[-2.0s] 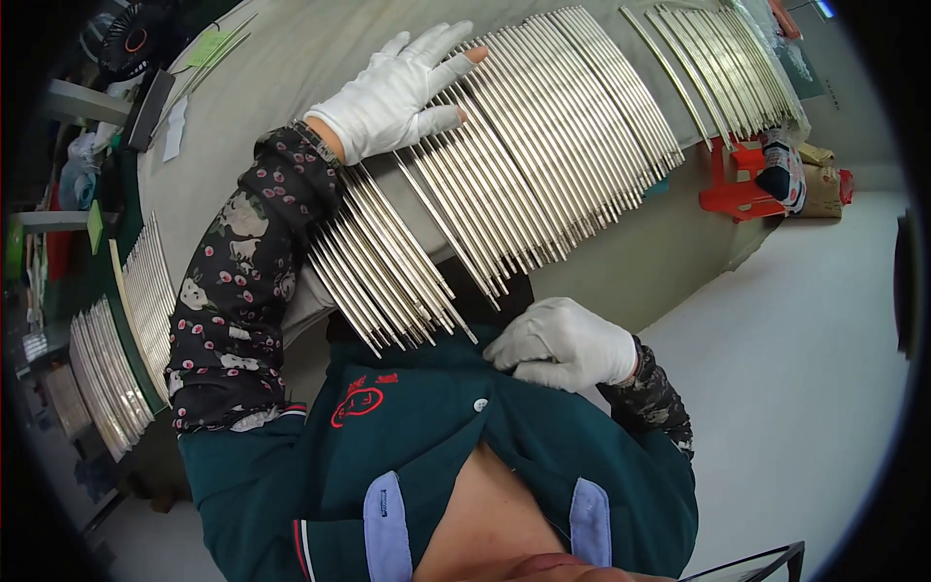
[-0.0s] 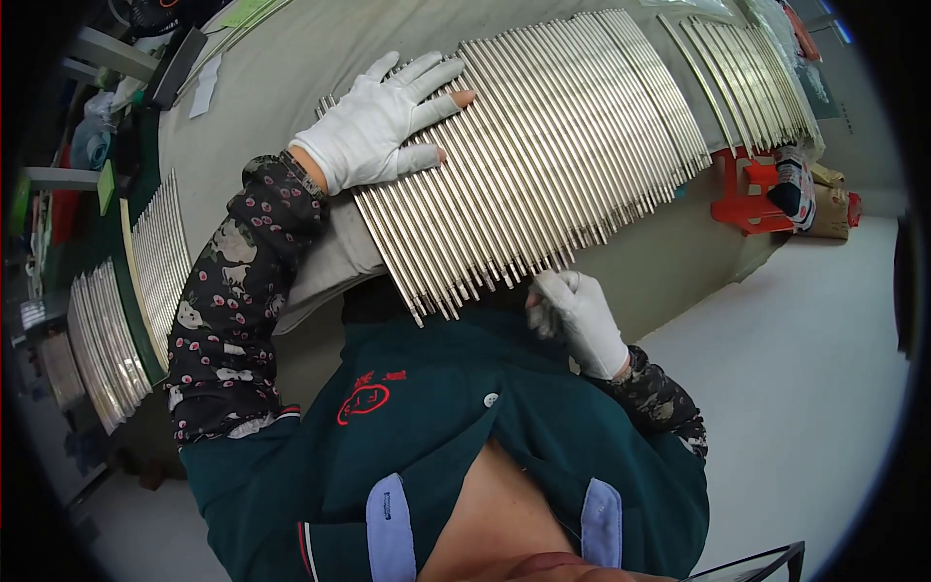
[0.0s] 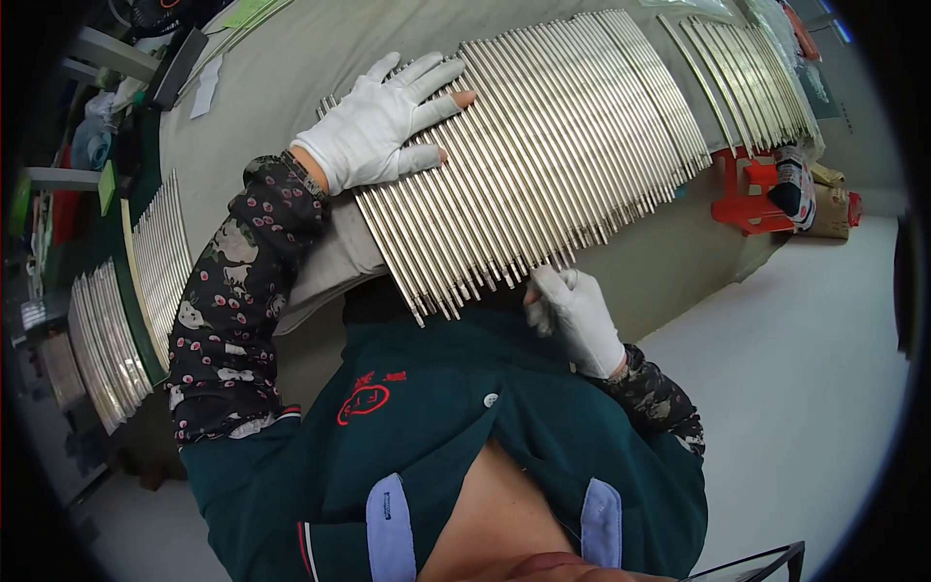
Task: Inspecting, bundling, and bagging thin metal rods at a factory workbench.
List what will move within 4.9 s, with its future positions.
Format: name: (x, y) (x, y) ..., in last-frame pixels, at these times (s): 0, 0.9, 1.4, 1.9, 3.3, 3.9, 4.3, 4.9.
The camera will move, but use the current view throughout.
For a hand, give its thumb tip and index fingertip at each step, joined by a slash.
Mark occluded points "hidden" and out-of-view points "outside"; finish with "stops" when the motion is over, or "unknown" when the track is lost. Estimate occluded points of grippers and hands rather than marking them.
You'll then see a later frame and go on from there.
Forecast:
dark brown sanding block: hidden hidden hidden hidden outside (622, 141) (573, 256) (566, 246)
left hand: (441, 153)/(467, 94) (424, 172)/(449, 100) (452, 183)/(478, 110) unknown
right hand: (533, 267)/(528, 306) (561, 265)/(541, 303) (543, 263)/(541, 297) (553, 264)/(543, 299) (586, 7)/outside (608, 173)/(638, 117) (556, 299)/(571, 232) (556, 297)/(561, 233)

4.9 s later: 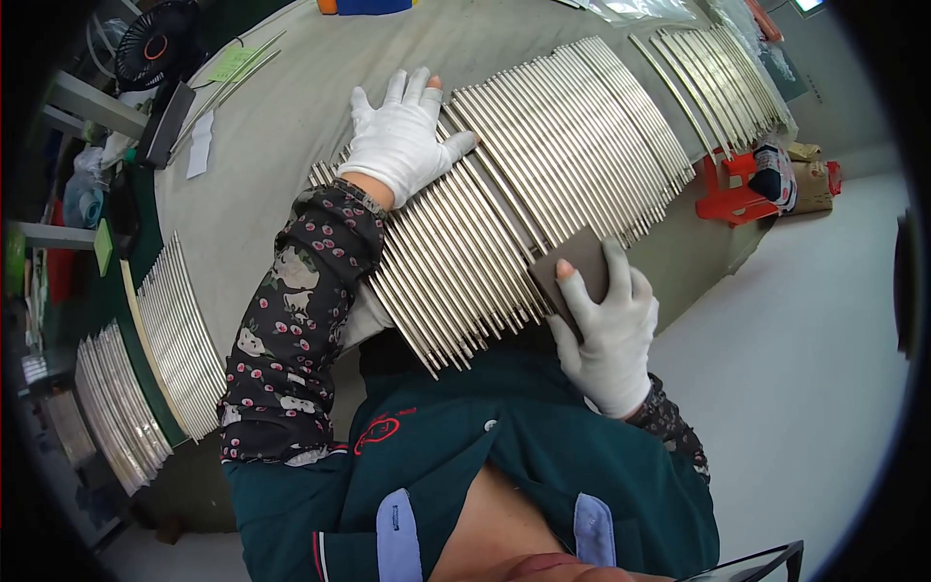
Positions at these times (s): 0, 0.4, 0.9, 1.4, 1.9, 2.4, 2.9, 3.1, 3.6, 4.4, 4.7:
dark brown sanding block: (570, 276) (578, 261) (537, 205) (535, 206) (562, 249) (650, 270) (579, 240) (531, 203) (570, 240) (588, 314) (614, 304)
smaller batch of thin metal rods: (439, 250) (441, 248) (437, 248) (437, 244) (436, 239) (435, 232) (435, 242) (432, 249) (434, 248) stops
left hand: (468, 135)/(429, 79) (486, 137)/(456, 79) (482, 139)/(455, 80) unknown
right hand: (565, 324)/(565, 265) (569, 303)/(570, 246) (536, 257)/(534, 198) (533, 253)/(526, 193) (566, 300)/(559, 240) (638, 308)/(659, 249) (567, 285)/(583, 225) (523, 247)/(531, 188) (572, 283)/(571, 227) (580, 355)/(593, 307) (601, 346)/(622, 294)

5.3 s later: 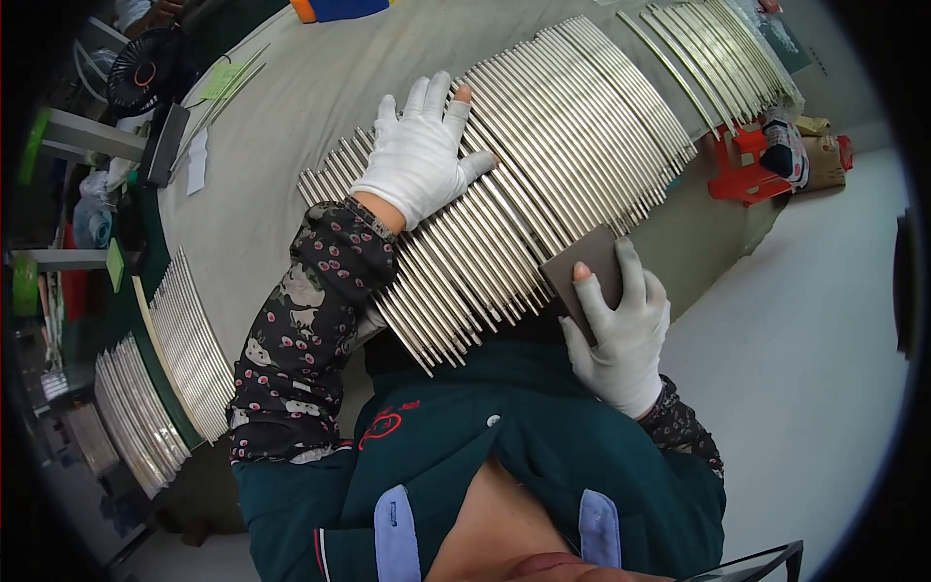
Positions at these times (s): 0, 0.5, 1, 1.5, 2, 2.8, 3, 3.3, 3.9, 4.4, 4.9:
dark brown sanding block: (582, 275) (605, 307) (592, 307) (542, 228) (596, 306) (538, 313) (533, 310) (481, 348) (445, 349) (562, 324) (492, 330)
smaller batch of thin metal rods: (439, 237) (440, 237) (436, 237) (434, 241) (425, 247) (428, 223) (428, 225) (427, 228) (427, 221) (403, 238) (396, 240)
right hand: (574, 318)/(578, 268) (598, 355)/(609, 305) (582, 350)/(592, 301) (540, 276)/(539, 223) (590, 353)/(596, 298) (552, 337)/(548, 332) (551, 312)/(547, 305) (490, 357)/(478, 351) (466, 364)/(449, 356) (587, 312)/(587, 318) (506, 341)/(498, 333)

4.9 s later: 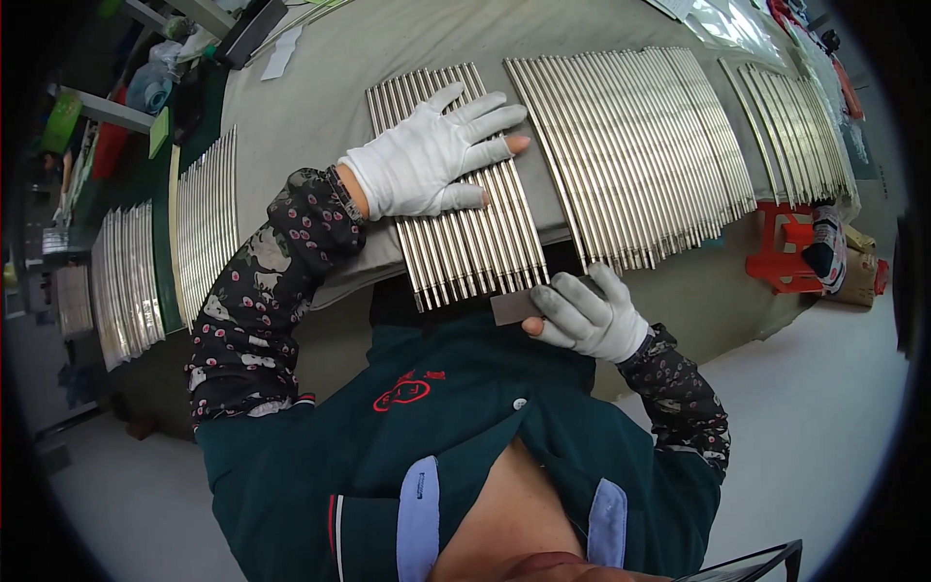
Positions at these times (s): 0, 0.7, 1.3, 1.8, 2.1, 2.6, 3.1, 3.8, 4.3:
dark brown sanding block: (519, 306) (620, 261) (561, 268) (604, 255) (572, 269) (623, 270) (568, 287) (581, 310) (642, 264)
left hand: (482, 195)/(522, 138) (489, 185)/(510, 135) (506, 183)/(520, 134) (505, 179)/(517, 130) unknown
right hand: (527, 324)/(527, 308) (596, 290)/(627, 234) (545, 308)/(565, 253) (586, 282)/(621, 232) (548, 305)/(576, 249) (595, 288)/(636, 240) (552, 323)/(569, 273) (567, 346)/(594, 302) (621, 301)/(655, 250)

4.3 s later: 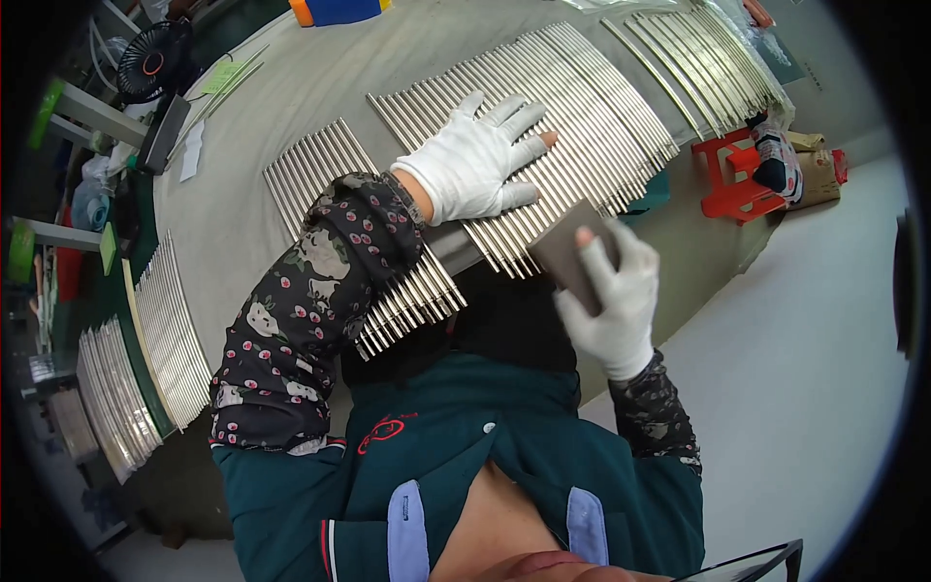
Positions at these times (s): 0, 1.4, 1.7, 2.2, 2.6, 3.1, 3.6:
dark brown sanding block: (573, 252) (552, 236) (576, 281) (545, 270) (557, 305) (587, 277) (643, 220)
smaller batch of thin metal rods: (367, 240) (367, 240) (367, 240) (367, 240) (393, 227) (409, 228) (409, 228)
wide batch of thin metal rods: (531, 145) (539, 146) (537, 144) (532, 142) (562, 131) (577, 127) (549, 138)
left hand: (536, 193)/(546, 131) (477, 128)/(454, 72) unknown
right hand: (566, 294)/(580, 234) (551, 284)/(559, 218) (566, 327)/(580, 261) (545, 313)/(547, 248) (546, 347)/(564, 286) (573, 319)/(598, 262) (626, 250)/(656, 199)

